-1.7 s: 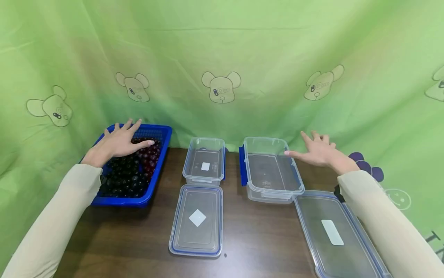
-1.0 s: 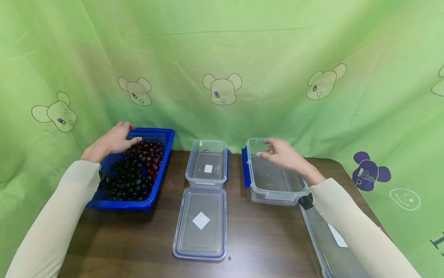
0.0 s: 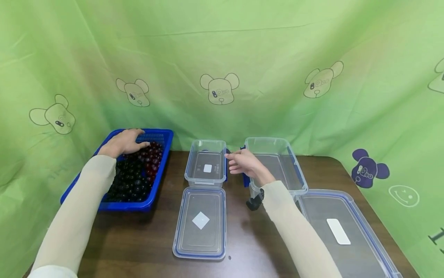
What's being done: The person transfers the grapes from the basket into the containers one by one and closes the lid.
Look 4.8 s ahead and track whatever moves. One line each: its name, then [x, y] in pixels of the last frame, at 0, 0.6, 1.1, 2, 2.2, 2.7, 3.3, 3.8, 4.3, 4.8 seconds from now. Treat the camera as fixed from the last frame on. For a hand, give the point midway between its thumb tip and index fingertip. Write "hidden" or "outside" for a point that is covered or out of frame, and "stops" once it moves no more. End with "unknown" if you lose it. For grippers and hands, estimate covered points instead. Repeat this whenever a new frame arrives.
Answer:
red grape bunch: [144, 151] [144, 151] [144, 151] [146, 146] [147, 146] [146, 145] [142, 144] [138, 139] [141, 131] [156, 130]
left hand: [159, 137] [154, 141] [152, 146] [153, 147] [153, 148] [152, 146] [150, 143] [148, 134] [150, 124] [165, 121]
right hand: [239, 156] [235, 161] stops

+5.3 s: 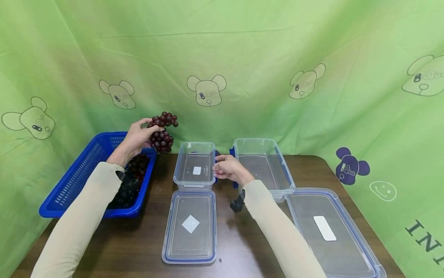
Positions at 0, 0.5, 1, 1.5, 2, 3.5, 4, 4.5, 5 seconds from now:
red grape bunch: [162, 132] [180, 143] [190, 152] [197, 156] [200, 163] [204, 168] stops
left hand: [172, 123] [192, 134] [204, 143] [210, 148] [211, 154] [217, 159] [212, 165] [212, 158] [195, 143]

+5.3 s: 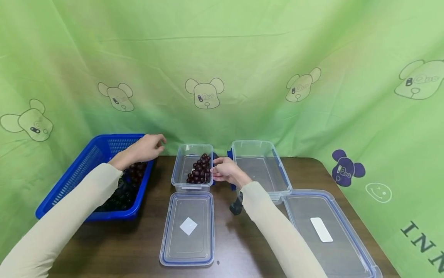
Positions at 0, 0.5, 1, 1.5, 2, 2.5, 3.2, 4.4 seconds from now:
red grape bunch: [138, 170] [138, 170] [139, 170] [139, 170] [139, 170] [139, 170] [139, 169] [131, 154]
left hand: [177, 145] [154, 164] [152, 171] [152, 171] [153, 172] [154, 171] [154, 170] [146, 150]

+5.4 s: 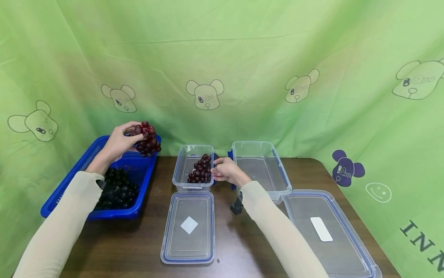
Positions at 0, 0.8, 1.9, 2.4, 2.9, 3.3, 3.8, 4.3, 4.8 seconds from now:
red grape bunch: [146, 139] [171, 143] [183, 153] [187, 154] [190, 157] [189, 158] [188, 156] [192, 162] [193, 162]
left hand: [158, 130] [182, 134] [196, 143] [201, 147] [204, 147] [202, 147] [202, 145] [205, 151] [206, 152]

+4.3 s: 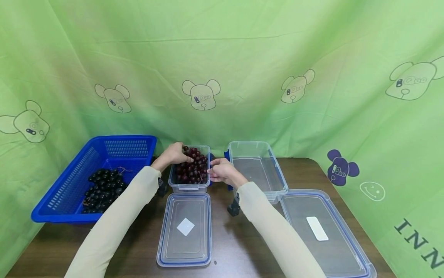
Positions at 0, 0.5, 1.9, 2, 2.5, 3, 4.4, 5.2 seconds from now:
left hand: [201, 152] [202, 153] [199, 156] [198, 156] [184, 140] [159, 150] [120, 171] [121, 175]
right hand: [220, 168] [220, 168] [221, 168] [221, 169] [228, 155] [254, 149] [292, 163] [288, 166]

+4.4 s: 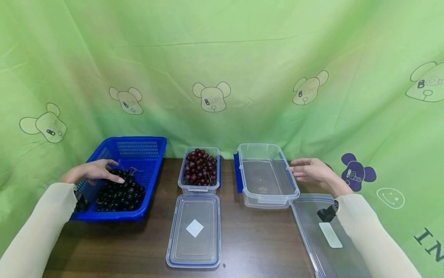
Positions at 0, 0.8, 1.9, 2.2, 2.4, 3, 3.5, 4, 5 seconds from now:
black grape bunch: [124, 182] [124, 181] [123, 182] [122, 182] [123, 180] [125, 172] [129, 165] [133, 153] [166, 132]
left hand: [132, 171] [132, 176] [136, 178] [134, 180] [134, 178] [134, 165] [139, 158] [138, 145] [167, 126]

